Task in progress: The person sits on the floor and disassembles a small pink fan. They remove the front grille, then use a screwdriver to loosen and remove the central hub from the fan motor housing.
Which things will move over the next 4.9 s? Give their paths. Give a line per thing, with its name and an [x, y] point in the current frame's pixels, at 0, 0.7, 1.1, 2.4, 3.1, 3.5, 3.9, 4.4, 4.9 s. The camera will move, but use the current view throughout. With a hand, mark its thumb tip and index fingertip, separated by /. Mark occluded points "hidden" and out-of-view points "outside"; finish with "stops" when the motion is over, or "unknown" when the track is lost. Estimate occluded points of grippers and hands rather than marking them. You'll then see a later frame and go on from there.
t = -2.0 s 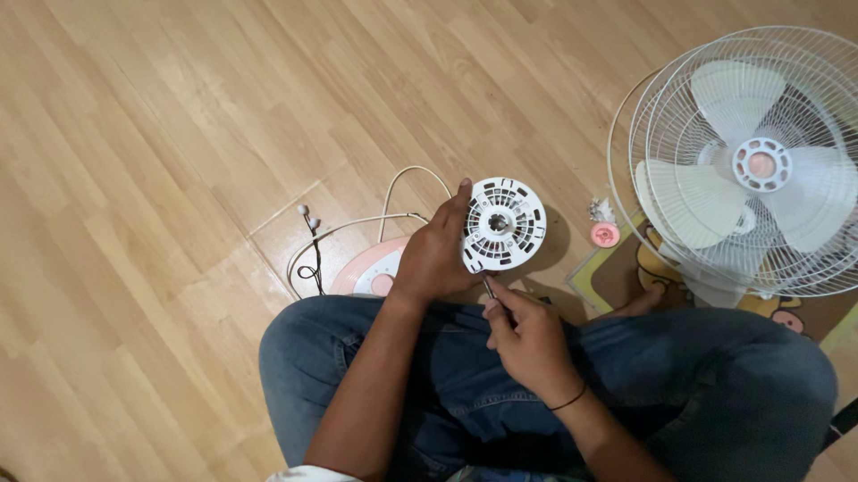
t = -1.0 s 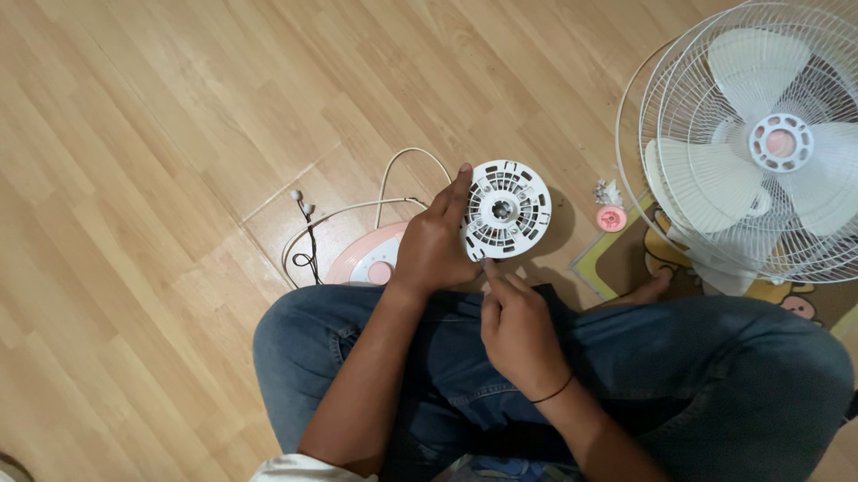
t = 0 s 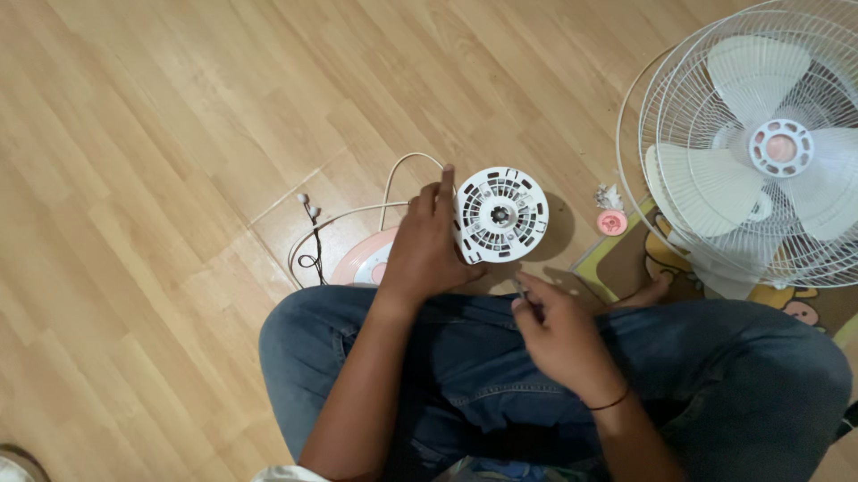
pink fan body with white motor housing: [499, 216] [488, 204] [489, 205] [509, 201] [510, 205] [517, 207] [511, 194] [516, 194] [515, 204]
black-handled screwdriver: [526, 297] [554, 245] [561, 243] [463, 164] [511, 60] [476, 75] [515, 53] [659, 158] [626, 157]
left hand: [484, 265]/[446, 167] [440, 237]/[459, 238] [446, 237]/[461, 242] [489, 240]/[454, 166] [485, 243]/[458, 175] [488, 243]/[463, 183] [489, 249]/[461, 177] [470, 186]/[459, 181] [477, 191]/[463, 192]
right hand: [515, 303]/[514, 276] [519, 212]/[527, 210] [521, 215]/[533, 219] [479, 155]/[482, 162] [479, 166]/[486, 168] [472, 172]/[472, 163] [485, 159]/[493, 147] [649, 172]/[620, 137] [630, 178]/[640, 125]

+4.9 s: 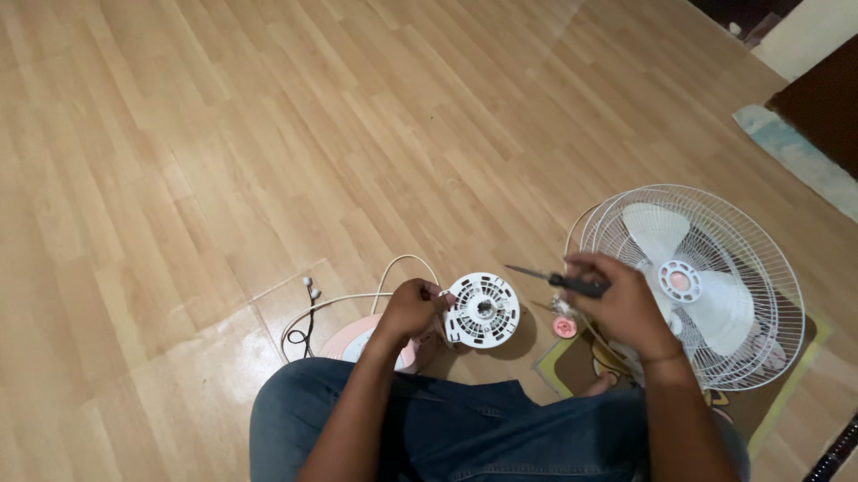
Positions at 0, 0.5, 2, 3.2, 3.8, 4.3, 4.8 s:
black-handled screwdriver: [560, 280] [494, 230] [490, 237] [520, 296] [521, 293] [537, 244] [483, 241]
left hand: [453, 296]/[440, 296] [466, 302]/[453, 292] [462, 298]/[448, 291] [450, 294]/[442, 292] [453, 303]/[445, 301] [464, 353]/[446, 294] [461, 343]/[445, 283]
right hand: [563, 294]/[568, 260] [495, 224]/[497, 215] [480, 236]/[491, 229] [499, 291]/[498, 307] [494, 305]/[521, 305] [532, 256]/[526, 254] [468, 248]/[475, 234]

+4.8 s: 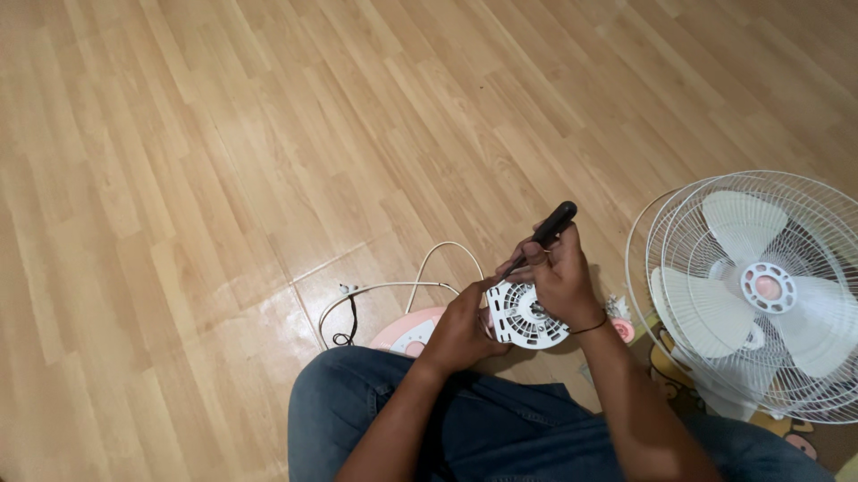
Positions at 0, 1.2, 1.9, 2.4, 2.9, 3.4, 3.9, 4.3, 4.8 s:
pink fan body with white motor housing: [528, 315] [528, 315] [525, 316] [529, 320] [535, 316] [541, 318] [531, 332] [528, 332] [544, 332]
black-handled screwdriver: [542, 236] [536, 236] [519, 236] [512, 233] [527, 228] [610, 247] [580, 302] [575, 300] [643, 268]
left hand: [510, 344]/[496, 278] [505, 344]/[497, 279] [505, 347]/[496, 285] [508, 350]/[500, 288] [519, 341]/[511, 282] [525, 363]/[521, 282] [517, 297]/[520, 286] [535, 296]/[530, 287] [529, 348]/[556, 289]
right hand: [525, 244]/[533, 227] [520, 244]/[530, 233] [503, 244]/[515, 235] [498, 241]/[515, 237] [513, 236]/[522, 234] [592, 260]/[594, 254] [567, 309]/[583, 312] [563, 311]/[570, 312] [621, 270]/[626, 263]

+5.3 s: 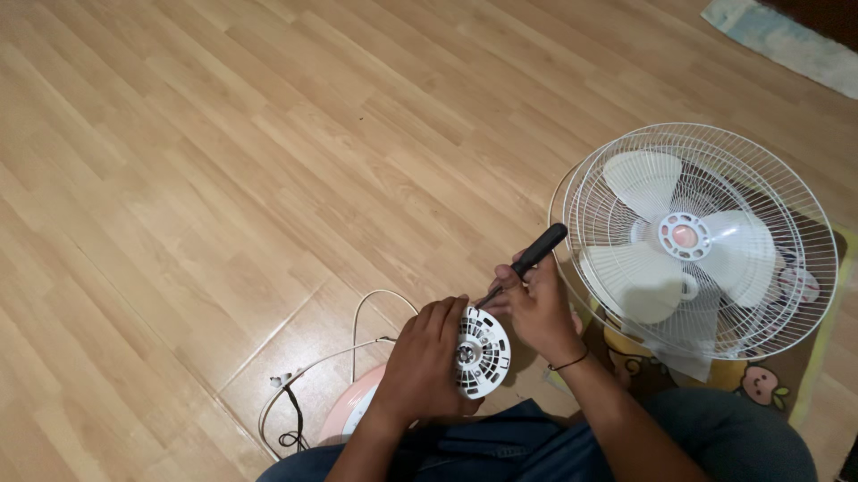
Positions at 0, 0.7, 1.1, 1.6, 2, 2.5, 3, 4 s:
pink fan body with white motor housing: [472, 353] [473, 356] [475, 357] [476, 358] [474, 346] [482, 348] [475, 335] [509, 328]
black-handled screwdriver: [527, 260] [522, 260] [513, 262] [504, 261] [542, 242] [504, 301] [509, 286] [502, 281]
left hand: [478, 398]/[463, 297] [479, 398]/[464, 299] [481, 399]/[466, 305] [480, 394]/[467, 306] [482, 386]/[463, 296] [490, 390]/[477, 296] [456, 374]/[428, 310] [526, 364]/[478, 339]
right hand: [502, 267]/[515, 259] [493, 274]/[509, 260] [483, 279]/[504, 260] [479, 278]/[498, 260] [515, 249]/[524, 242] [483, 329]/[498, 311] [491, 317]/[519, 311] [506, 295]/[508, 276]

